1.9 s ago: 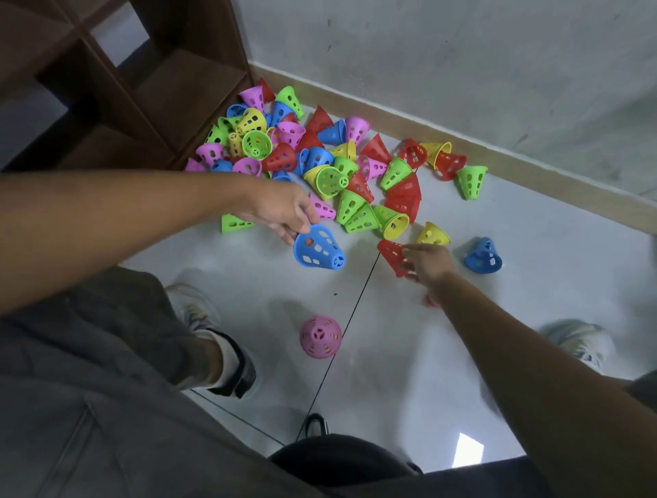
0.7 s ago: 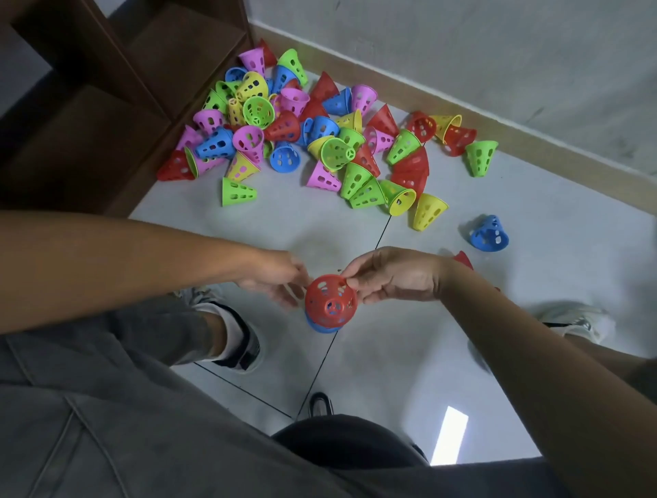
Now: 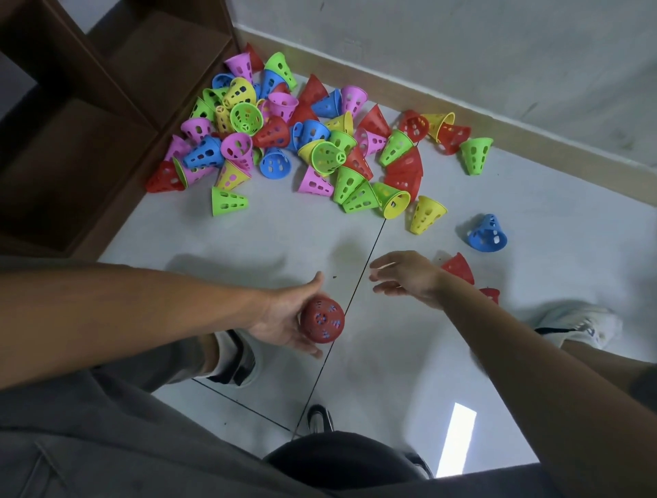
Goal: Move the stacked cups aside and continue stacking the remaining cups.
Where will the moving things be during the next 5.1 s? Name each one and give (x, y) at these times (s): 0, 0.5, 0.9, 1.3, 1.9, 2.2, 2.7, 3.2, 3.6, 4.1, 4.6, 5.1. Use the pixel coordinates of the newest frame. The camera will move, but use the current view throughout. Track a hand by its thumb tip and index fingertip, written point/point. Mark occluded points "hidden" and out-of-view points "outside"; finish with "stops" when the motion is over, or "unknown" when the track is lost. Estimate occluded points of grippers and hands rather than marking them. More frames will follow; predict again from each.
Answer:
stack of nested plastic cups: (321, 320) (328, 305) (328, 307) (325, 297) (375, 275) stops
red perforated cup: (321, 319) (327, 306) (328, 305) (322, 295) (375, 275) (372, 276) (372, 276) (372, 276) (372, 276) (372, 276) hidden hidden
green cup with yellow cup nested inside: (391, 199) (391, 199) (391, 199) (391, 199) (391, 199) (391, 199) (390, 191) (399, 190) (400, 195) (384, 252) (375, 274) (375, 274)
green perforated cup: (361, 199) (361, 199) (361, 199) (361, 199) (361, 199) (361, 199) (369, 199) (339, 199) (352, 211) (364, 168) (387, 250) (372, 268)
left hand: (323, 273)/(335, 307) (328, 262)/(329, 292) (357, 309)/(348, 288) (337, 293)/(336, 277) (409, 242)/(390, 253) (374, 224)/(362, 213) (362, 221)/(367, 201) (337, 228)/(334, 216) (342, 211)/(349, 201) (352, 153)/(356, 155) (383, 230)/(385, 236) (373, 243)/(364, 250)
right hand: (374, 276)/(370, 271) (378, 270)/(377, 273) (342, 291)/(341, 298) (348, 277)/(343, 292) (405, 228)/(390, 238) (401, 189)/(394, 192) (389, 180)/(382, 184) (417, 187)/(415, 187) (425, 198)/(427, 189) (405, 245)/(404, 231) (412, 251)/(413, 241) (421, 223)/(422, 218)

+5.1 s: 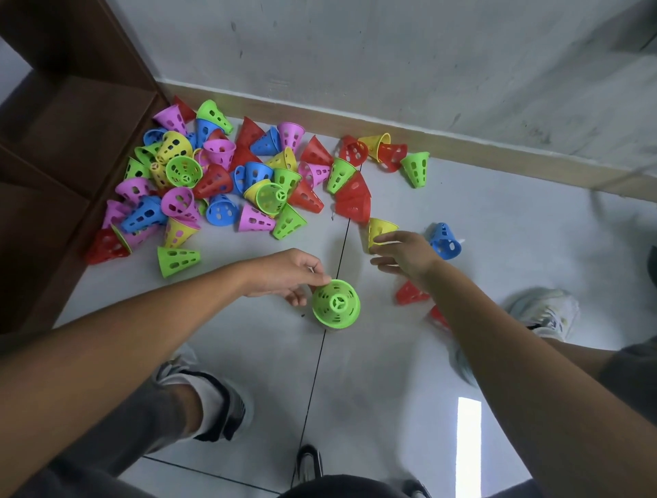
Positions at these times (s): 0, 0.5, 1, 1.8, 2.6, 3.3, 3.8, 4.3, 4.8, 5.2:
green perforated cup: (271, 198) (271, 198) (271, 198) (271, 200) (341, 264) (339, 298) (337, 316) hidden hidden hidden
red perforated cup: (353, 189) (353, 189) (352, 185) (347, 201) (385, 213) (364, 243) (343, 294) (335, 310) stops
red perforated cup: (354, 207) (354, 207) (348, 206) (351, 227) (397, 249) (410, 277) (393, 306) (394, 309) (364, 278) (347, 296)
left hand: (329, 281)/(322, 288) (308, 233)/(307, 224) (289, 225)/(293, 208) (289, 234)/(281, 236) (328, 246)/(337, 253) (321, 288)/(324, 282) (299, 275)/(299, 275) (282, 242)/(276, 230) (301, 244)/(293, 230) (287, 250)/(281, 233)
right hand: (374, 249)/(375, 243) (368, 204)/(381, 192) (352, 198)/(367, 185) (356, 202)/(360, 206) (402, 215)/(399, 224) (389, 244)/(373, 256) (367, 281)/(364, 289) (366, 289)/(367, 297) (354, 247)/(348, 253) (342, 268)/(342, 270)

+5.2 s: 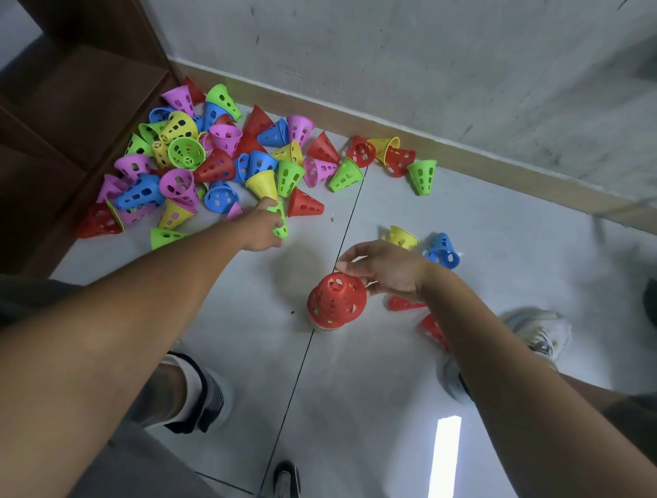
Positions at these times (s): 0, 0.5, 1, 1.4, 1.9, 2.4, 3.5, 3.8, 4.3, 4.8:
red perforated cup: (340, 297) (329, 307) (329, 307) (329, 307) (329, 307) hidden hidden hidden hidden hidden
green perforated cup: (278, 220) (269, 216) (263, 229) (313, 223) (342, 272) (337, 304) hidden hidden hidden hidden
yellow perforated cup: (401, 238) (401, 238) (401, 238) (368, 245) (371, 253) (368, 229) (330, 304) stops
pink perforated cup: (235, 212) (235, 212) (235, 212) (235, 212) (235, 212) (235, 212) (235, 212) (235, 212) (251, 215) (277, 222)
red perforated cup: (406, 302) (406, 302) (406, 302) (406, 302) (406, 302) (406, 302) (406, 302) (406, 302) (406, 302) (405, 288)
left hand: (284, 244)/(279, 227) (273, 236)/(270, 224) (271, 235)/(254, 226) (323, 235)/(302, 225) (345, 255)/(332, 268) (348, 297)/(338, 286) (247, 253)/(236, 234) (246, 252)/(240, 238) (260, 235)/(255, 219) (278, 234)/(263, 229)
right hand: (337, 268)/(337, 269) (375, 261)/(379, 260) (383, 249)/(391, 219) (384, 249)/(388, 243) (389, 255)/(388, 258) (389, 234)/(383, 238) (368, 278)/(367, 284) (430, 273)/(433, 272) (434, 328)/(428, 286) (422, 309)/(422, 300)

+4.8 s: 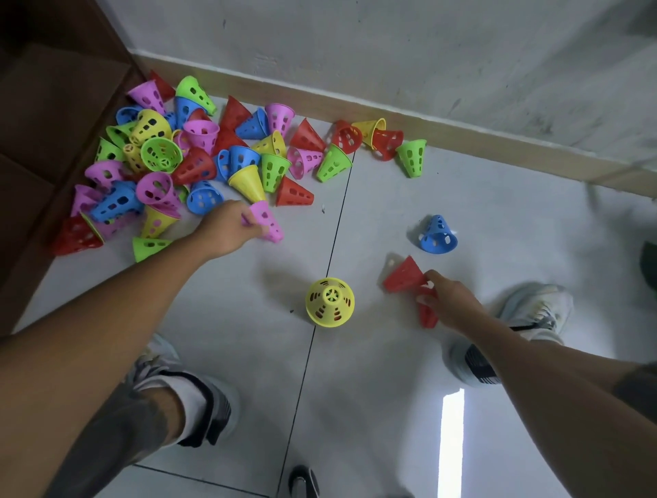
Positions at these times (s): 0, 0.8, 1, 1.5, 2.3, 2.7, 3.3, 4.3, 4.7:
pink perforated cup: (265, 221) (354, 270) (344, 311) (336, 312) (326, 319) hidden hidden hidden hidden
red perforated cup: (404, 275) (411, 250) (405, 240) (368, 227) (330, 297) (328, 306) (328, 306) hidden hidden
red perforated cup: (427, 308) (415, 287) (411, 274) (409, 265) (380, 316) (388, 302) (339, 284) (330, 306) (330, 306)
green perforated cup: (149, 247) (149, 247) (149, 247) (149, 247) (149, 247) (149, 247) (157, 250) (247, 236) (313, 238)
left hand: (268, 232)/(252, 228) (348, 228)/(344, 238) (339, 275)/(338, 266) (342, 301)/(341, 282) (312, 277)/(307, 274) (250, 265)/(247, 268) (177, 264)/(156, 244) (265, 240)/(239, 233) (330, 235)/(311, 208)
right hand: (423, 295)/(423, 285) (419, 264)/(418, 268) (415, 251)/(410, 254) (397, 230)/(370, 245) (359, 289)/(352, 313) (374, 273)/(368, 298) (333, 254)/(333, 271) (421, 259)/(428, 243) (423, 253)/(442, 226)

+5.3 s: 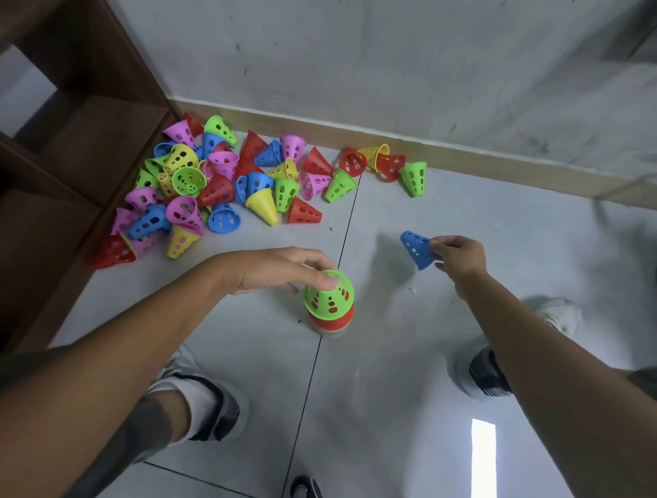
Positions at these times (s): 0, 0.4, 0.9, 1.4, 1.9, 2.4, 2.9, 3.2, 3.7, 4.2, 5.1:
stack of nested plastic cups: (330, 315) (330, 315) (330, 315) (333, 311) (296, 277) (268, 249) stops
green perforated cup: (330, 294) (330, 308) (327, 319) hidden hidden hidden hidden hidden hidden hidden hidden
blue perforated cup: (418, 249) (378, 212) (333, 300) (330, 305) (291, 269) (264, 242) (264, 242) (264, 242) (264, 242) (264, 242) hidden
yellow plastic cup: (263, 205) (263, 205) (263, 205) (263, 205) (263, 205) (263, 205) (262, 202) (266, 207) (243, 192) (214, 171) (252, 221)
red perforated cup: (303, 213) (303, 213) (303, 213) (303, 213) (303, 213) (303, 213) (303, 213) (303, 213) (297, 213) (303, 232) (277, 179)
green perforated cup: (285, 193) (285, 193) (285, 193) (285, 193) (285, 193) (285, 193) (285, 193) (285, 193) (285, 193) (288, 210) (275, 180)
left hand: (334, 284)/(340, 279) (341, 293)/(339, 286) (274, 278)/(272, 282) (252, 268)/(249, 278) (210, 261)/(206, 268) (226, 233)/(223, 223) (258, 202)/(256, 192) (261, 208)/(260, 209) (250, 188)/(234, 189) (226, 174)/(211, 177) (254, 213)/(246, 206)
right hand: (433, 246)/(431, 246) (402, 228)/(395, 216) (358, 285)/(351, 285) (335, 280)/(326, 308) (292, 249)/(290, 271) (270, 210)/(284, 237) (297, 187)/(302, 184) (291, 194)/(289, 180) (290, 221)/(287, 201) (297, 218)/(300, 217) (279, 154)/(280, 162)

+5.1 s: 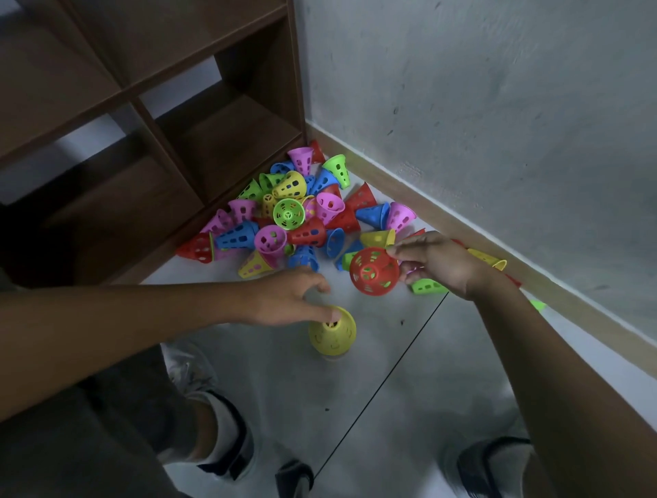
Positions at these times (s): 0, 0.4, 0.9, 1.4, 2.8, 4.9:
red perforated cup: (375, 270) (347, 260) (336, 314) (332, 330) hidden hidden
green perforated cup: (372, 267) (353, 256) (368, 231) (345, 279) (334, 336) (334, 336)
pink perforated cup: (413, 267) (413, 267) (413, 267) (413, 267) (413, 267) (404, 253)
left hand: (338, 314)/(331, 288) (359, 273)/(357, 222) (351, 322)/(346, 295) (330, 349)/(336, 297) (252, 285)/(267, 263) unknown
right hand: (390, 253)/(388, 261) (364, 241)/(357, 247) (391, 231)/(384, 219) (367, 269)/(354, 274) (404, 284)/(425, 246) (403, 277)/(413, 256)

